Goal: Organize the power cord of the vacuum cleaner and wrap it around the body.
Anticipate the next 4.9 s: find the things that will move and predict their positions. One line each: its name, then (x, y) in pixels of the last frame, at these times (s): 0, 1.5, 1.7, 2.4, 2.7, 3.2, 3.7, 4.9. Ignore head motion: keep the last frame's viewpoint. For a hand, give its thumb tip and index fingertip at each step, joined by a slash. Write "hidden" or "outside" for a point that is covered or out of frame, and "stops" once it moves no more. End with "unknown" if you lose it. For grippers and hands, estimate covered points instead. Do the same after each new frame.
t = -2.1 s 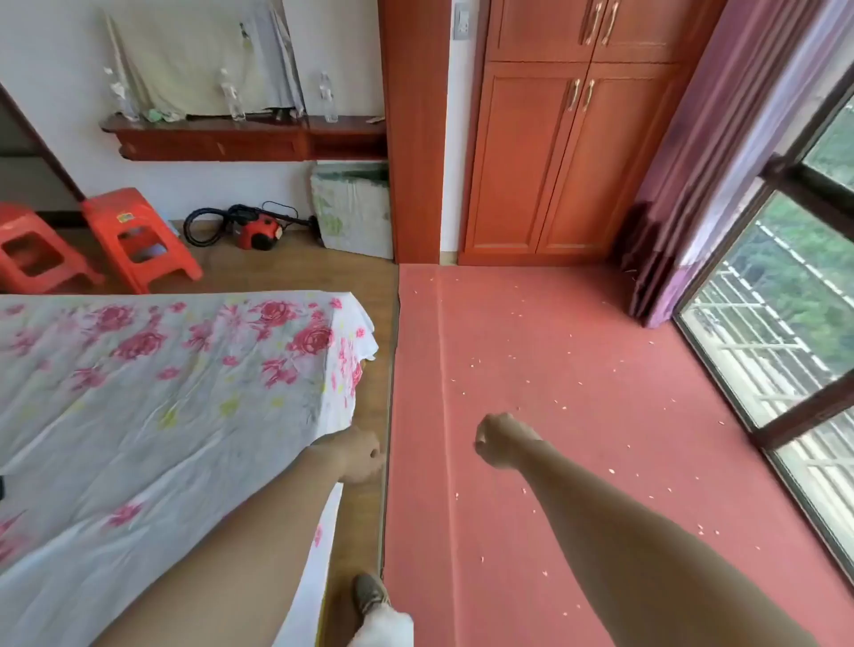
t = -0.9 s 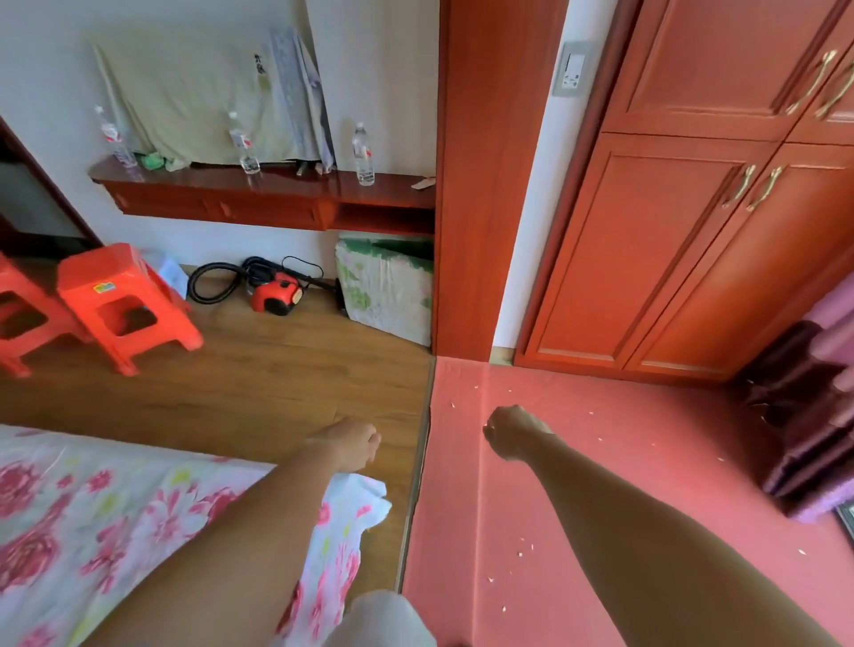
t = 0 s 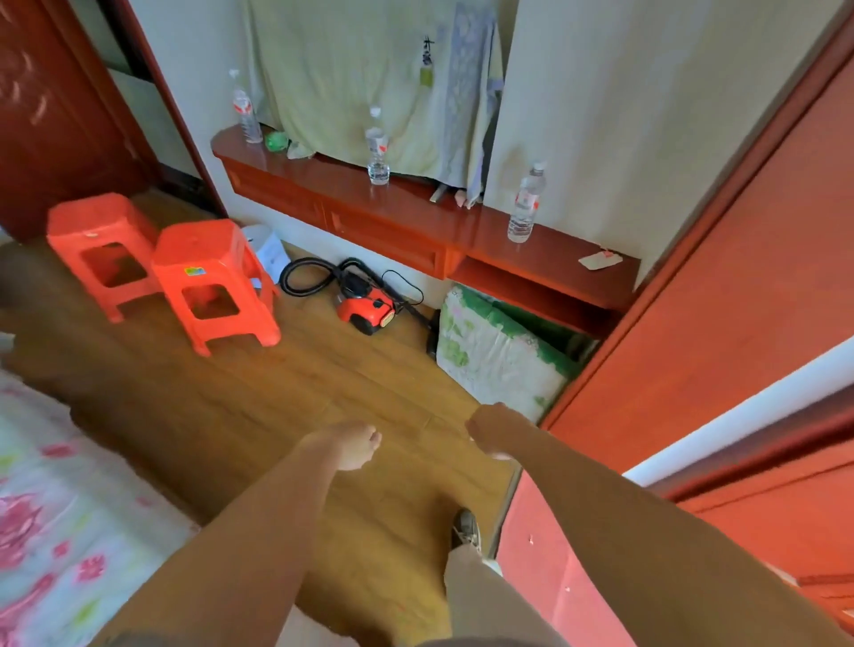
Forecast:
left hand: (375, 431)/(365, 444) (256, 244)/(252, 257) (252, 237)/(248, 251) (284, 252)/(277, 259) (310, 287)/(301, 291) (320, 314)/(314, 320) (326, 296)/(327, 303) (337, 270)/(333, 281)
right hand: (490, 426)/(483, 432) (321, 257)/(324, 269) (306, 247)/(307, 257) (311, 276)/(312, 281) (339, 313)/(339, 317) (368, 317)/(368, 320) (363, 301)/(373, 291) (373, 291)/(389, 284)

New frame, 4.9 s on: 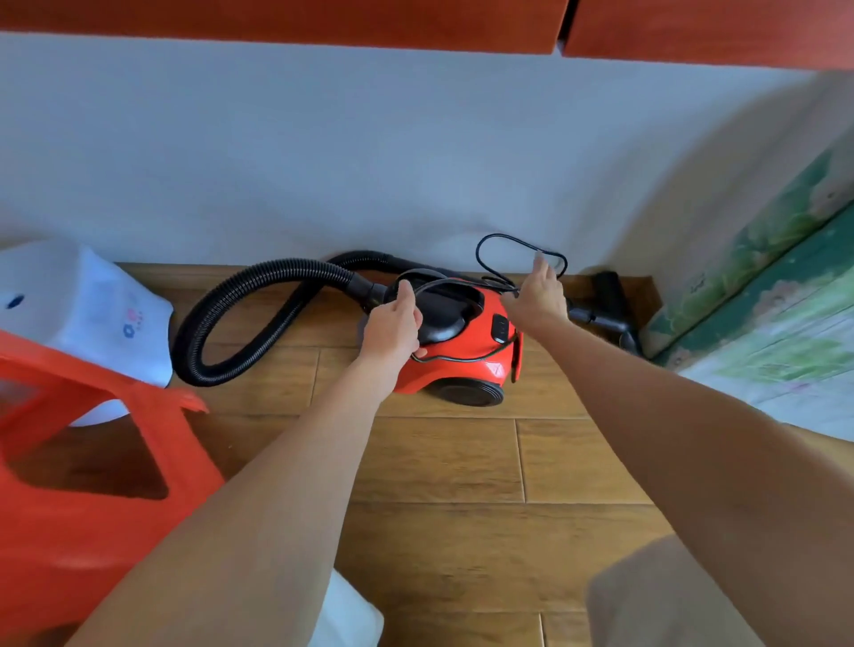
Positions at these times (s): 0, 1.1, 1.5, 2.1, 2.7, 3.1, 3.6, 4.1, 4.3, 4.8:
black power cord: (494, 273) (490, 264) (458, 383) (457, 367) (464, 338) (446, 336) (442, 319) (432, 325) (424, 346) (450, 332)
left hand: (405, 283)/(417, 323) (368, 300)/(375, 312) (430, 269)/(442, 292) (478, 309)/(466, 325) (461, 252)/(460, 291) (452, 246)/(449, 296) (362, 224)/(359, 256) (357, 228)/(368, 231) (424, 260)/(431, 288) (478, 343)/(491, 358)
right hand: (510, 297)/(535, 259) (527, 245)/(543, 242) (481, 346)/(468, 335) (493, 281)/(489, 284) (506, 301)/(499, 328) (457, 356)/(469, 384) (492, 310)/(525, 341) (495, 332)/(510, 362) (498, 302)/(518, 342) (475, 306)/(511, 318)

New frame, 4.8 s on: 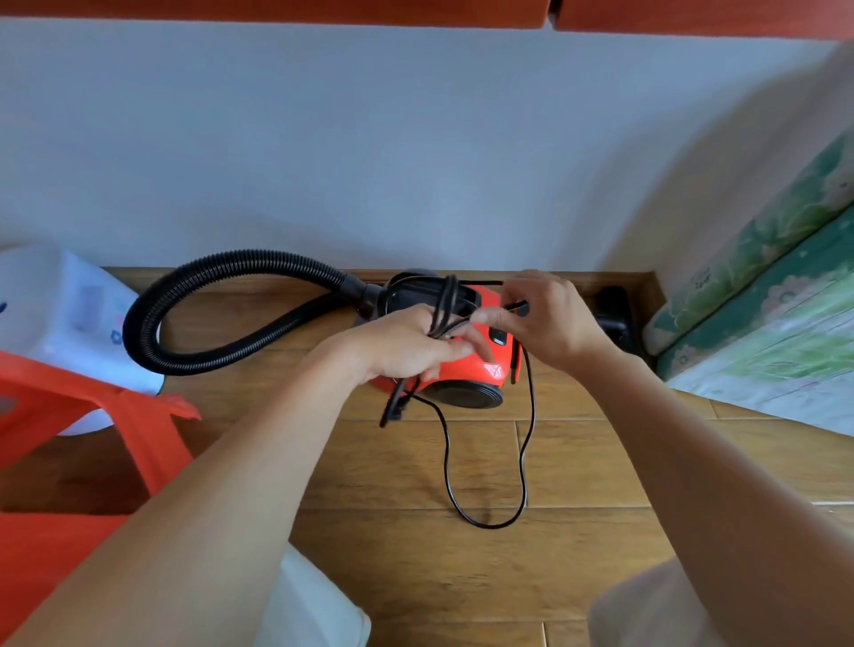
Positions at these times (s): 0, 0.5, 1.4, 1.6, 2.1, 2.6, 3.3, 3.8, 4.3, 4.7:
black power cord: (447, 334) (430, 308) (351, 268) (301, 269) (443, 304) (421, 277) (413, 274) (408, 280) (399, 281) (440, 292)
left hand: (474, 348)/(487, 364) (435, 263)/(457, 264) (348, 171)/(349, 232) (300, 167)/(290, 228) (446, 304)/(446, 303) (443, 272)/(411, 269) (434, 244)/(452, 271) (456, 274)/(450, 245) (407, 236)/(404, 265) (488, 263)/(481, 294)
right hand: (469, 309)/(508, 320) (507, 253)/(496, 297) (406, 409)/(426, 423) (453, 407)/(484, 426) (457, 304)/(446, 315) (451, 273)/(455, 296) (447, 286)/(448, 328) (435, 297)/(455, 345) (428, 299)/(457, 372) (433, 334)/(447, 368)

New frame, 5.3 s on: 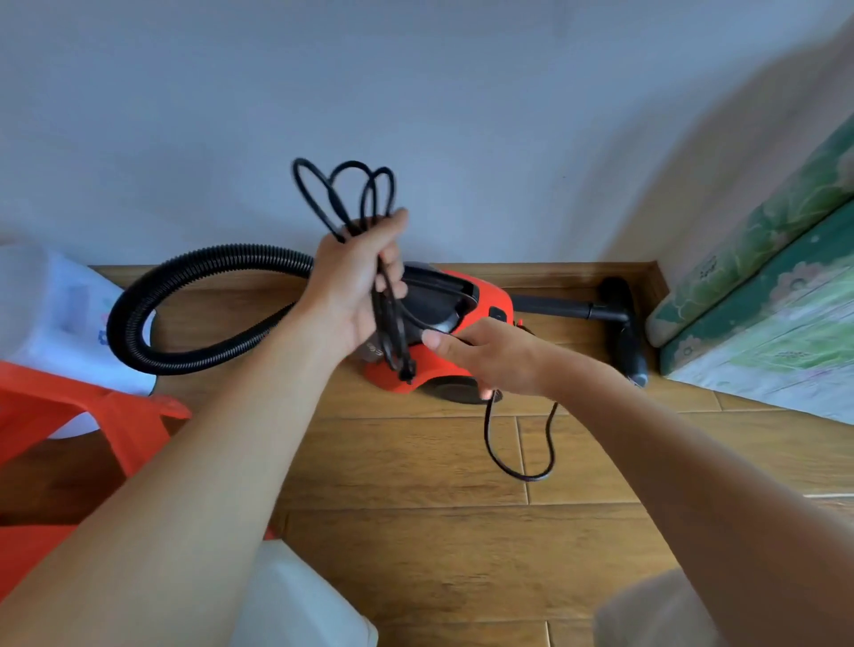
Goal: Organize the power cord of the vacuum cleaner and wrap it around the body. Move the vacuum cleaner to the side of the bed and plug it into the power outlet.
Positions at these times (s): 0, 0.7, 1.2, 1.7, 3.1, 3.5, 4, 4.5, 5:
red and black vacuum cleaner: (443, 327) (443, 327) (443, 327) (443, 327) (443, 327) (404, 335) (404, 392) (471, 430) (485, 403)
black power cord: (371, 260) (328, 275) (465, 290) (447, 283) (440, 287) (432, 278) (420, 352) (447, 420) (449, 422)
black vacuum wand with hose: (527, 306) (527, 306) (527, 306) (527, 306) (527, 306) (527, 306) (527, 306) (527, 306) (485, 304)
left hand: (410, 218)/(391, 238) (367, 248)/(353, 269) (508, 298)/(515, 285) (481, 268)/(484, 299) (440, 317)/(417, 315) (384, 333)/(379, 341) (366, 289)/(371, 310) (433, 354)/(436, 328) (408, 337)/(422, 302)
right hand: (423, 331)/(474, 365) (527, 256)/(555, 325) (491, 252)/(486, 305) (467, 269)/(483, 261) (469, 304)/(467, 309) (445, 292)/(439, 275) (446, 365)/(444, 356) (473, 430)/(475, 419) (478, 426)/(482, 416)

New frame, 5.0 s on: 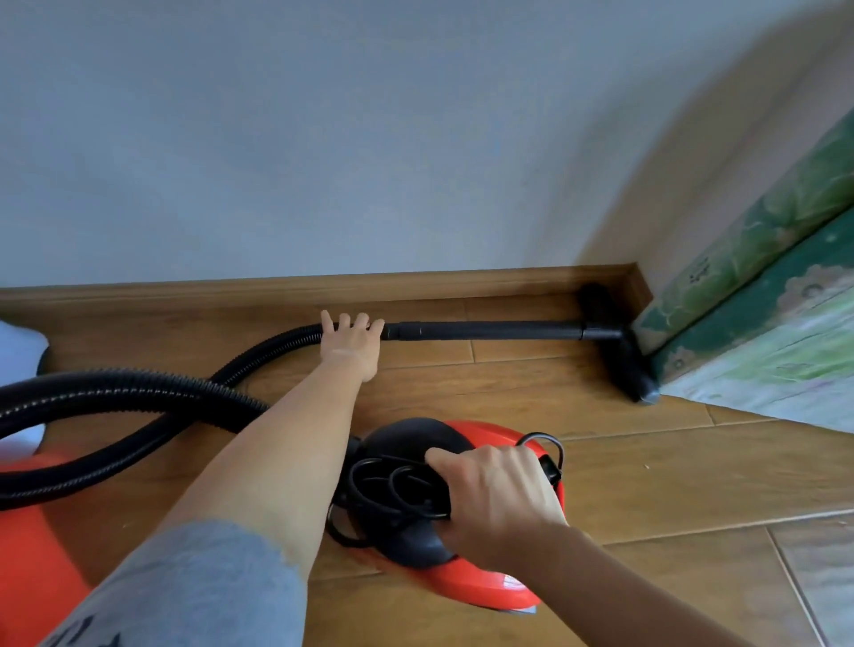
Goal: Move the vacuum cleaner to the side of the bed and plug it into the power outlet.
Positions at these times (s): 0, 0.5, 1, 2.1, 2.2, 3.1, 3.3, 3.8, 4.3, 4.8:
red and black vacuum cleaner: (447, 507) (448, 507) (449, 532) (433, 530) (431, 529) outside hidden hidden hidden hidden
black power cord: (407, 490) (406, 492) (404, 489) (408, 450) (404, 449) outside outside hidden hidden hidden
black vacuum wand with hose: (447, 330) (464, 350) (558, 450) (554, 482) (554, 478) outside hidden hidden hidden hidden
left hand: (362, 362)/(378, 319) (399, 366)/(389, 365) (444, 427)/(411, 408) (385, 477)/(387, 413) (379, 470)/(380, 413) outside/(747, 567) unknown
right hand: (445, 492)/(449, 479) (460, 521)/(460, 491) (457, 488)/(449, 473) (438, 471)/(436, 420) (434, 472)/(433, 420) outside unknown

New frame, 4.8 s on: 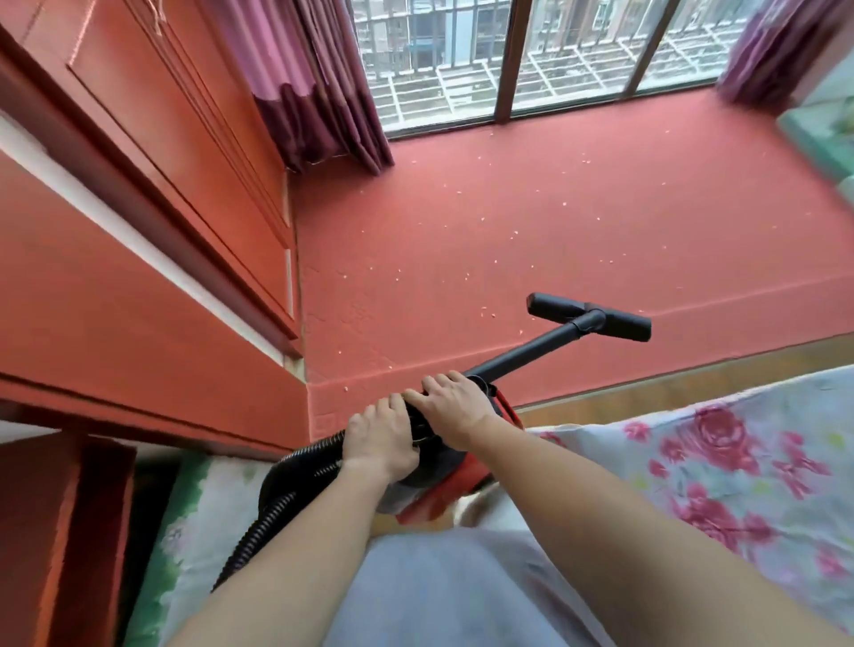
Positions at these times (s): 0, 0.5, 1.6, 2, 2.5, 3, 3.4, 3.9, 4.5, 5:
red and black vacuum cleaner: (440, 467) (488, 277) (645, 94) (716, 61) (814, 35) outside outside outside outside outside
black power cord: (422, 427) (477, 249) (657, 75) (735, 46) (839, 26) outside outside outside outside outside
black vacuum wand with hose: (507, 362) (564, 210) (735, 89) (799, 65) outside outside outside outside outside outside
left hand: (411, 437)/(397, 405) (466, 250)/(461, 228) (643, 67)/(656, 57) (720, 42)/(741, 34) (832, 13)/(853, 11) outside outside outside outside outside
right hand: (437, 411)/(413, 388) (502, 251)/(488, 228) (670, 86)/(676, 68) (742, 54)/(759, 40) (848, 31)/outside outside outside outside outside outside

